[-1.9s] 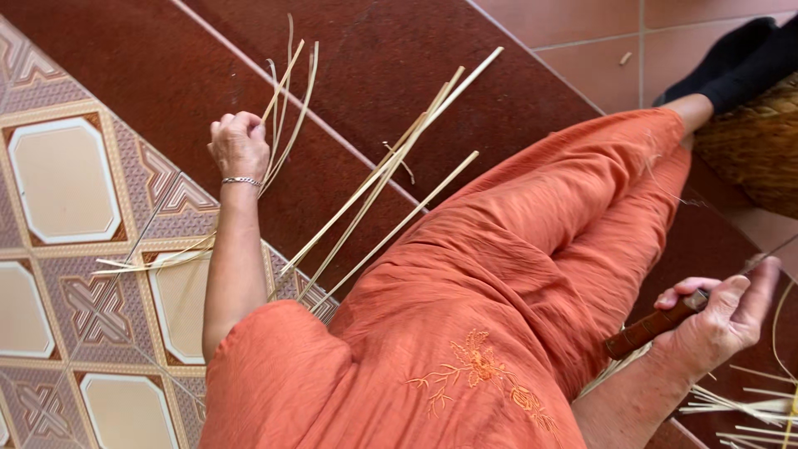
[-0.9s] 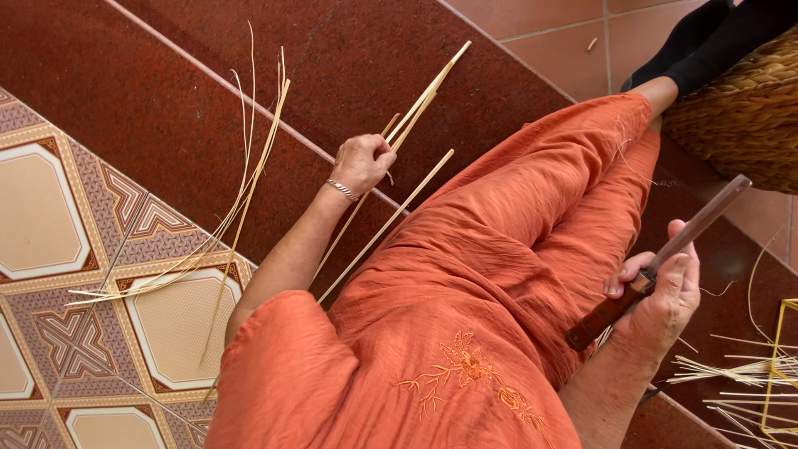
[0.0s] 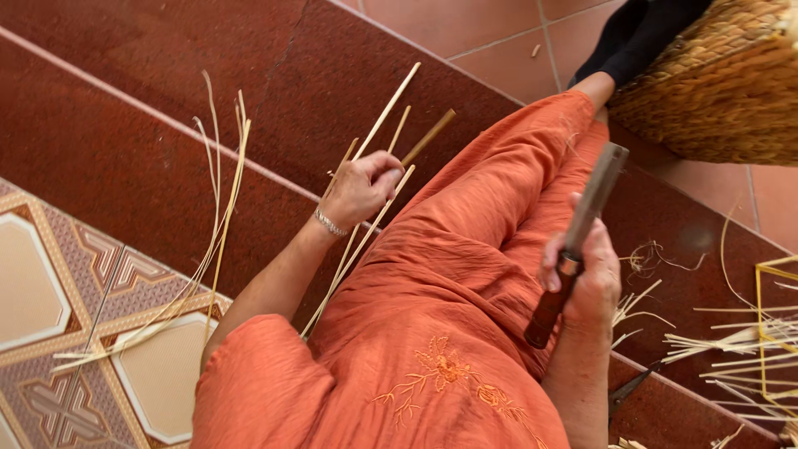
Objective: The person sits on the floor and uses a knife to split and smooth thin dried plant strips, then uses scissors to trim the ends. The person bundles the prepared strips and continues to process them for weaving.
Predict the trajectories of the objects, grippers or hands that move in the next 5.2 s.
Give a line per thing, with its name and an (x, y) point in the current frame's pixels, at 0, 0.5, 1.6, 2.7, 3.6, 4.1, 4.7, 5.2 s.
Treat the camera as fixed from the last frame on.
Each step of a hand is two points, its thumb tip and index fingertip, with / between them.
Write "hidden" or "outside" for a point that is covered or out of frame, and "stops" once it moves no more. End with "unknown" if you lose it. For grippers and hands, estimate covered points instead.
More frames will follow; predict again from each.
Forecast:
wooden-handled knife: (576, 246) (609, 280) (676, 342) (677, 343) (730, 379) (640, 297) (667, 284) (771, 253)
long dried plant strip: (380, 181) (444, 175) (644, 218) (623, 227) (690, 286) (689, 315) (677, 274) outside
left hand: (395, 173)/(402, 171) (524, 218)/(529, 208) (659, 276)/(658, 270) (628, 277)/(644, 267) (590, 218)/(588, 210) (612, 261)/(601, 248) (586, 211)/(579, 203) (671, 203)/(699, 162)
right hand: (605, 229)/(570, 200) (641, 281)/(611, 228) (720, 363)/(683, 284) (723, 363)/(682, 277) (777, 403)/(746, 330) (679, 315)/(624, 251) (707, 311)/(661, 243) outside

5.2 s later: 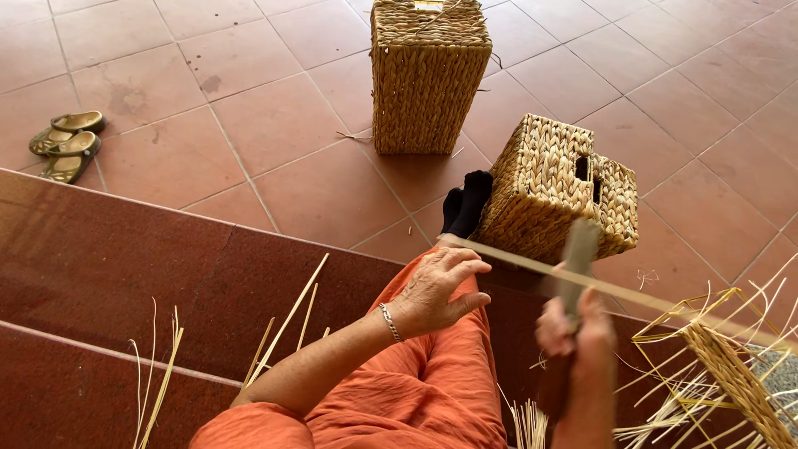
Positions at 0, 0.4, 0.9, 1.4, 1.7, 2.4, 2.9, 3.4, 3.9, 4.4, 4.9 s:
wooden-handled knife: (567, 318) (507, 231) (487, 286) (589, 306) (706, 367) (627, 439) (473, 409) (470, 408) (475, 408) (486, 403) (483, 399)
long dried plant strip: (605, 288) (430, 258) (425, 295) (421, 342) (425, 356) (461, 374) (542, 339) (574, 342) (558, 347) (552, 349) (514, 356)
pale split plant strip: hidden hidden hidden hidden hidden (442, 386) (474, 380) stops
left hand: (485, 301)/(484, 274) (494, 316)/(495, 293) (435, 298)/(432, 294) (426, 347)/(419, 347) (432, 359)/(425, 361) (463, 377)/(460, 377) (451, 359)/(451, 357) (417, 368)/(417, 370) (395, 375)/(398, 378) (373, 377)/(377, 383) (387, 374)/(392, 372)
right hand: (599, 284)/(557, 271) (503, 247)/(522, 228) (474, 289)/(506, 255) (576, 297)/(619, 274) (701, 353)/(744, 349) (646, 419)/(629, 425) (473, 379)/(470, 355) (471, 379)/(469, 361) (477, 378)/(475, 364) (488, 375)/(485, 362) (484, 372)/(484, 365)

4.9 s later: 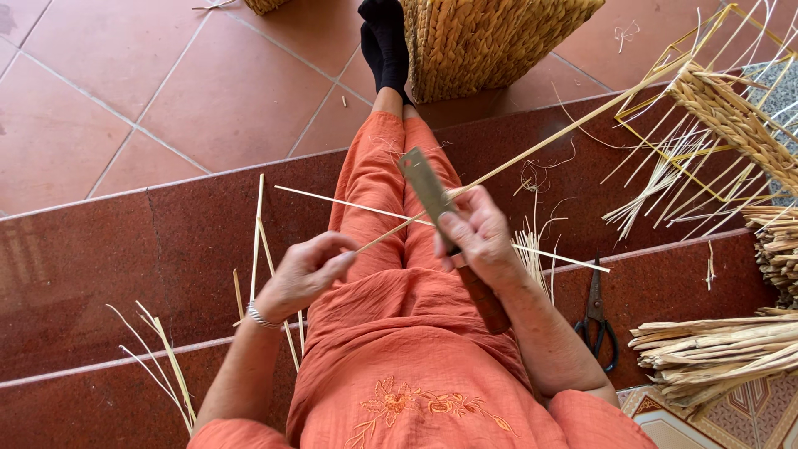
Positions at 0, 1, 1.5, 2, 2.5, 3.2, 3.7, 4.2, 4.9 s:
wooden-handled knife: (453, 241) (487, 219) (476, 222) (493, 213) (476, 220) (473, 226) (446, 239) (475, 220) (510, 202)
long dried plant strip: (474, 185) (387, 234) (340, 250) (278, 276) (306, 162) (469, 98) (570, 108) (560, 128) (499, 165)
left hand: (353, 258)/(358, 254) (322, 267)/(329, 274) (337, 258)/(345, 247) (360, 230)/(360, 227) (379, 208)/(374, 196) (397, 195)/(407, 182) (398, 221)/(398, 213) (367, 239)/(364, 232) (310, 255)/(312, 248)
right hand: (445, 216)/(445, 207) (488, 193)/(486, 183) (472, 192)/(474, 187) (487, 179)/(480, 166) (480, 185)/(465, 161) (475, 201)/(465, 158) (440, 212)/(434, 199) (474, 191)/(469, 182) (511, 173)/(508, 161)

